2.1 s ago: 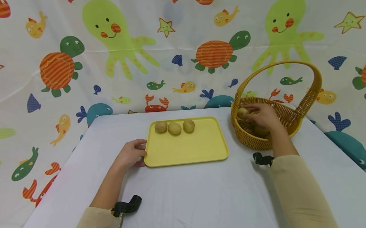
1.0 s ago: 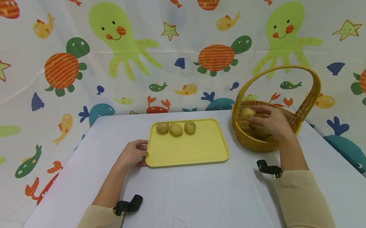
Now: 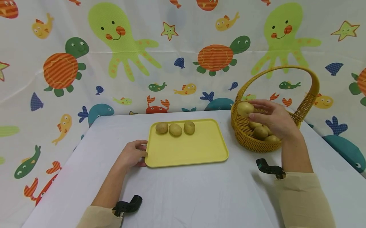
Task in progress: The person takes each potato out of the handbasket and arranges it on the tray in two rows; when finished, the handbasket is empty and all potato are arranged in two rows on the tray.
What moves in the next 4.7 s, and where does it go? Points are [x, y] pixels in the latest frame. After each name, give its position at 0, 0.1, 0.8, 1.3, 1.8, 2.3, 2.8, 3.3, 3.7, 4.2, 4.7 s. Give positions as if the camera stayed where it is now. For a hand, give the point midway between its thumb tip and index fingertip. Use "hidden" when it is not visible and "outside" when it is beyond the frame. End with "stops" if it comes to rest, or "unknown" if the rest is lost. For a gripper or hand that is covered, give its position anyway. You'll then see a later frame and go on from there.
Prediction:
potato: [245, 109] [244, 109] [222, 107] [211, 109] [206, 118] [206, 125] stops
right hand: [246, 108] [244, 108] [222, 107] [210, 109] [205, 118] [203, 123] [203, 121] [202, 116] [205, 113] [218, 115] [243, 113]

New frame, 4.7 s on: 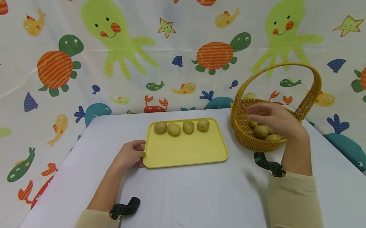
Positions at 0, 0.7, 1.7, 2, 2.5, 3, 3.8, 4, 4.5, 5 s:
potato: [261, 132] [261, 132] [260, 131] [259, 127] [257, 121] [255, 117] [252, 108] [250, 105] [234, 104] [209, 111]
right hand: [244, 114] [259, 124] [256, 128] [256, 124] [256, 117] [257, 114] [254, 103] [253, 100] [237, 99] [208, 106]

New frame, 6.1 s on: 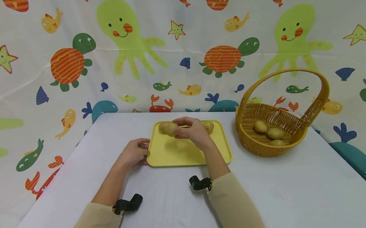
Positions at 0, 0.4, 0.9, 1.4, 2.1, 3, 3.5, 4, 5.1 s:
potato: [171, 129] [164, 141] [162, 148] [163, 148] stops
right hand: [169, 126] [159, 138] [157, 145] [159, 145] [166, 139] [185, 120] [209, 111] [231, 104] [265, 122]

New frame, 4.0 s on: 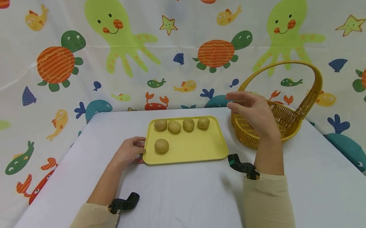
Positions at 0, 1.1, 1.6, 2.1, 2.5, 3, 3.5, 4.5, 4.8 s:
potato: [272, 137] [272, 137] [272, 137] [272, 137] [267, 134] [262, 132] [262, 124] [249, 110] [240, 109]
right hand: [225, 99] [259, 116] [263, 128] [264, 136] [260, 134] [255, 129] [256, 121] [249, 107] [241, 107]

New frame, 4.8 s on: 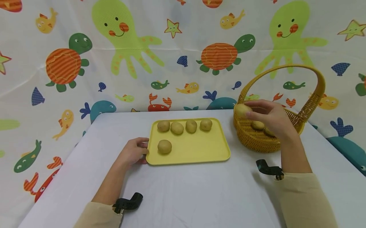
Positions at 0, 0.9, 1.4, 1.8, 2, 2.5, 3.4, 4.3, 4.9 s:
potato: [242, 111] [212, 115] [199, 118] [186, 129] [182, 133] [181, 144] stops
right hand: [243, 109] [210, 113] [196, 117] [182, 127] [177, 132] [175, 141] [176, 147] [179, 136] [188, 130]

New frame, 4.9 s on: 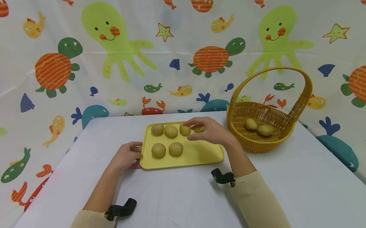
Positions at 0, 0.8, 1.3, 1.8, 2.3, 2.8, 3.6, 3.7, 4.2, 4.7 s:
potato: [265, 130] [265, 130] [265, 130] [265, 130] [265, 130] [265, 130] [263, 126] [263, 125] [262, 116] [254, 110]
right hand: [182, 133] [217, 116] [230, 113] [245, 113] [255, 117] [258, 124] [262, 124] [263, 122] [261, 113] [253, 108]

